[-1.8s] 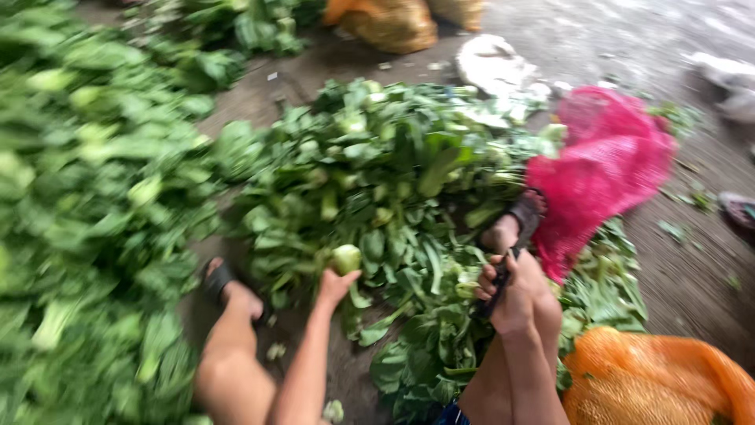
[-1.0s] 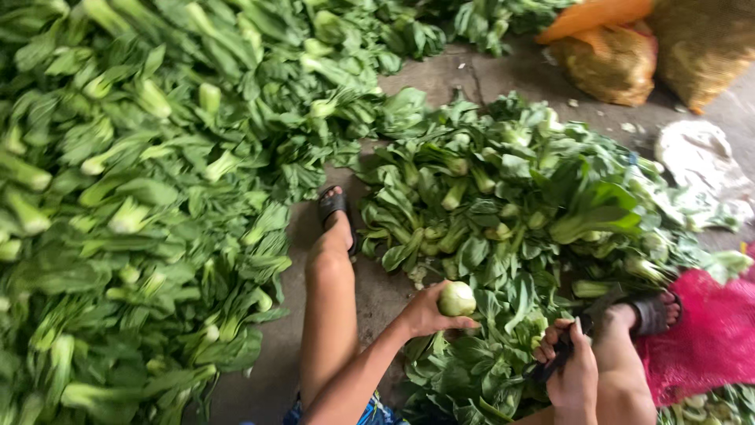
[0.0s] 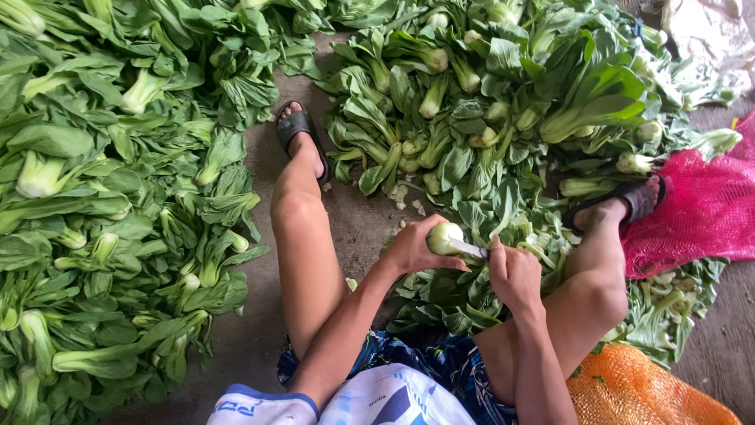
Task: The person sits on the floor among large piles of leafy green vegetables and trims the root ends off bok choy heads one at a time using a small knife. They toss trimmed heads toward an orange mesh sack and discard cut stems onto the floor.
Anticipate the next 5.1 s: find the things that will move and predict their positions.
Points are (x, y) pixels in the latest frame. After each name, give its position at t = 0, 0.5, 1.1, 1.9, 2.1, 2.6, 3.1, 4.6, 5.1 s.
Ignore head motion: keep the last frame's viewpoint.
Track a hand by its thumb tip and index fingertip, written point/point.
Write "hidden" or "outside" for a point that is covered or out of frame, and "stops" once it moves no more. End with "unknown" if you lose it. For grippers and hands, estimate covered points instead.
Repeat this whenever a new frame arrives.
small black-handled knife: (481, 251) (464, 261) (473, 265) (463, 269) (468, 265) (478, 247) (477, 252) (568, 253) (473, 243)
bok choy head: (444, 240) (448, 244) (445, 250) (444, 258) (443, 263) (450, 252) (441, 258) (504, 279) (464, 260)
bok choy head: hidden hidden hidden hidden hidden hidden (451, 177) (435, 167) (428, 238)
left hand: (462, 269)/(450, 231) (462, 272)/(453, 241) (458, 280)/(453, 249) (453, 287)/(455, 256) (449, 294)/(451, 267) (451, 261)/(453, 236) (446, 290)/(447, 236) (434, 184)/(412, 180) (442, 255)/(430, 221)
right hand: (496, 241)/(496, 266) (482, 247)/(483, 267) (488, 253)/(489, 274) (480, 260)/(477, 275) (486, 259)/(484, 273) (459, 265)/(466, 254) (451, 269)/(456, 269) (534, 259)/(527, 244) (453, 276)/(473, 245)

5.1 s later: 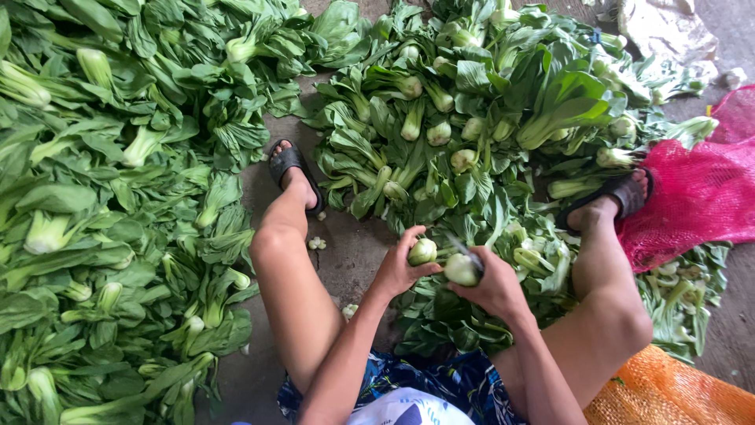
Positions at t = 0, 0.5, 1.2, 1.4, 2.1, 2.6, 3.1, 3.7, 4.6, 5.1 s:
small black-handled knife: (468, 254) (443, 269) (482, 255) (486, 255) (566, 261) (524, 265) (450, 269) (439, 272) (484, 276) (472, 257)
bok choy head: (461, 272) (445, 283) (450, 295) (459, 292) (511, 291) (499, 272) (446, 285) (438, 289) (468, 280) (455, 264)
bok choy head: (422, 253) (427, 259) (433, 268) (435, 288) (490, 270) (483, 255) (440, 273) (446, 272) (454, 270) (445, 248)
bok choy head: (405, 179) (405, 179) (405, 179) (405, 179) (401, 179) (420, 212) (426, 257) (431, 264) (422, 254) (433, 259)
left hand: (438, 268)/(423, 236) (444, 279)/(428, 254) (427, 250)/(438, 242) (429, 251)/(431, 251) (410, 188)/(386, 191) (426, 226)/(418, 214) (427, 271)/(428, 245) (426, 276)/(433, 259) (407, 247)/(425, 235) (423, 259)/(423, 249)
right hand: (452, 289)/(469, 255) (439, 295)/(448, 263) (450, 287)/(455, 257) (457, 286)/(460, 258) (527, 285)/(529, 257) (485, 283)/(502, 256) (443, 308)/(448, 265) (439, 305)/(442, 270) (461, 297)/(466, 266) (435, 274)/(452, 249)

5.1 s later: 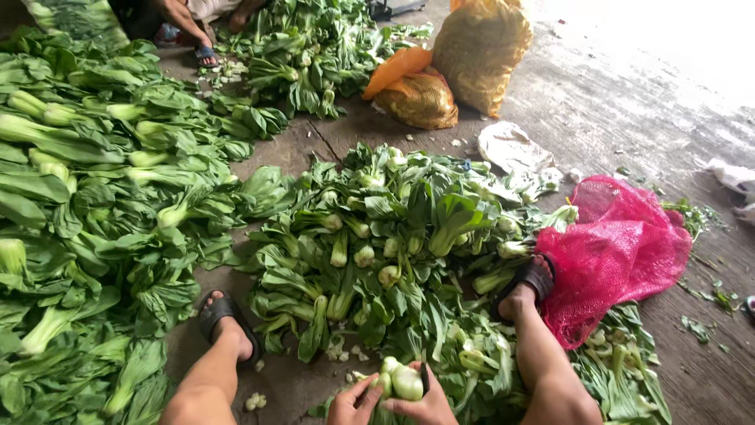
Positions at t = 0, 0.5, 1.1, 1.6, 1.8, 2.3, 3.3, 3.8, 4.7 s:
small black-handled knife: (423, 372) (440, 354) (538, 339) (458, 357) (445, 365) (460, 369) (480, 366) (495, 373) (499, 372)
bok choy head: (408, 385) (424, 391) (490, 369) (439, 378) (426, 382) (395, 418) hidden hidden hidden
bok choy head: (393, 369) (397, 390) (472, 346) (415, 370) (403, 378) (368, 411) hidden hidden hidden
bok choy head: (382, 385) (368, 402) (462, 362) (413, 391) (403, 397) outside hidden hidden hidden
left hand: (377, 387)/(375, 376) (359, 365)/(374, 377) (347, 375)/(331, 377) outside/(408, 370) outside/(407, 375) (391, 412)/(400, 409) (209, 333)/(191, 323) (355, 318)/(356, 323) (387, 333)/(370, 323)
right hand: (390, 403)/(403, 369) (421, 399)/(412, 366) (503, 272)/(497, 257) (431, 383)/(431, 356) (414, 390)/(414, 362) (446, 362)/(441, 362) (468, 352)/(464, 352) (480, 365)/(475, 365) (483, 367)/(480, 365)

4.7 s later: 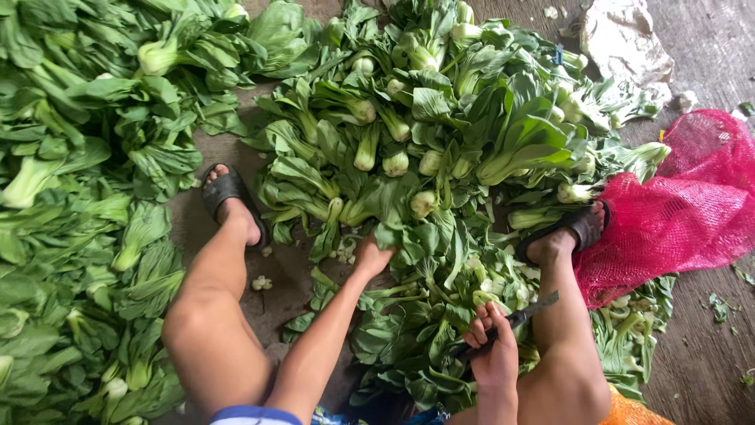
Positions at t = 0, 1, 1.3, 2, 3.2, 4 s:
small black-handled knife: (510, 321) (406, 325) (402, 329) (445, 313) (531, 309) (411, 314)
bok choy head: (399, 238) (388, 314) (389, 316) (410, 344) (464, 346) (414, 331)
bok choy head: hidden (398, 272) (398, 272) (398, 272) (391, 246) (378, 303)
left hand: (400, 244)/(384, 227) (408, 341)/(394, 303) (407, 347)/(395, 311) (403, 321)/(418, 290) (394, 269)/(370, 240) (401, 328)/(374, 280)
right hand: (495, 312)/(491, 308) (423, 316)/(431, 336) (420, 319)/(426, 337) (427, 324)/(426, 303) (507, 333)/(493, 298) (407, 348)/(419, 311)

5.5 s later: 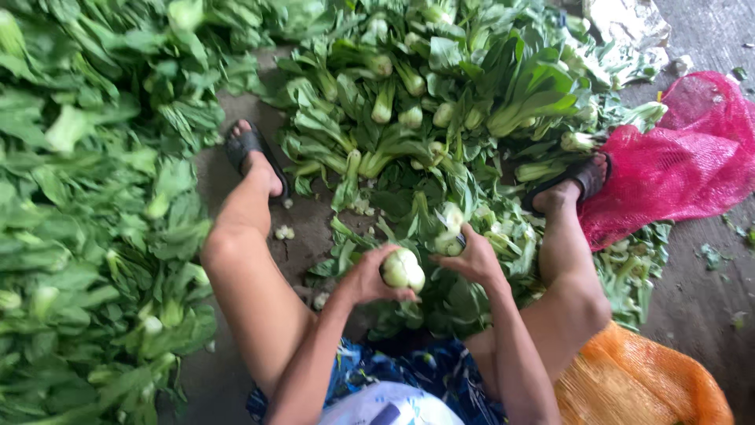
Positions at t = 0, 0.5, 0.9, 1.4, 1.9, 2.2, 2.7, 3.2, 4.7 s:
small black-handled knife: (455, 234) (485, 231) (474, 204) (499, 220) (528, 238) (519, 247) (534, 254) (527, 253) (507, 258)
bok choy head: (448, 244) (462, 264) (460, 249) (455, 262) (419, 258) (418, 264) hidden hidden hidden
bok choy head: (402, 272) (413, 262) (430, 265) (425, 273) (401, 271) (400, 277) hidden hidden hidden
left hand: (414, 301)/(405, 254) (422, 271)/(432, 249) (438, 248)/(453, 239) (431, 257)/(448, 251) (382, 236)/(393, 244) (379, 243)/(399, 245) (19, 24)/outside (333, 175)/(342, 129) (370, 272)/(355, 243)
right hand: (437, 262)/(453, 233) (466, 246)/(463, 229) (469, 208)/(465, 221) (518, 199)/(495, 209) (525, 212)/(517, 213) (520, 227)/(512, 227) (529, 242)/(522, 243) (515, 239)/(515, 242) (504, 244)/(506, 244)

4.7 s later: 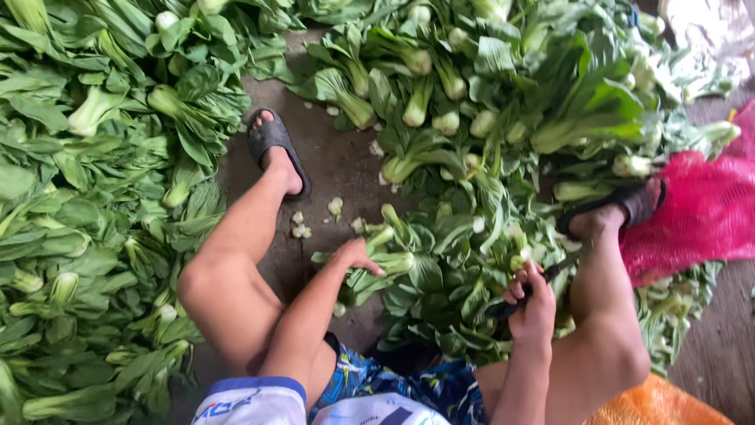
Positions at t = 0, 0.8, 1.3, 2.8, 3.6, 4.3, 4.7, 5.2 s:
small black-handled knife: (533, 284) (524, 282) (512, 279) (461, 284) (533, 270) (474, 276) (453, 279) (449, 279)
bok choy head: (403, 264) (407, 284) (395, 310) (432, 288) (480, 303) (459, 286) (442, 290) (438, 290)
bok choy head: (368, 242) (368, 242) (368, 242) (368, 242) (361, 239) (405, 254) (432, 269) (432, 272)
left hand: (385, 277)/(372, 242) (403, 301)/(402, 274) (424, 302)/(413, 283) (443, 306)/(442, 282) (412, 242)/(392, 222) (430, 255)/(417, 245) (442, 277)/(432, 255) (440, 277)/(429, 259)
right hand: (532, 270)/(534, 269) (508, 278)/(504, 274) (496, 278)/(491, 277) (478, 280)/(475, 302) (504, 286)/(502, 274) (445, 291)/(461, 278) (429, 301)/(452, 285) (427, 304)/(446, 281)

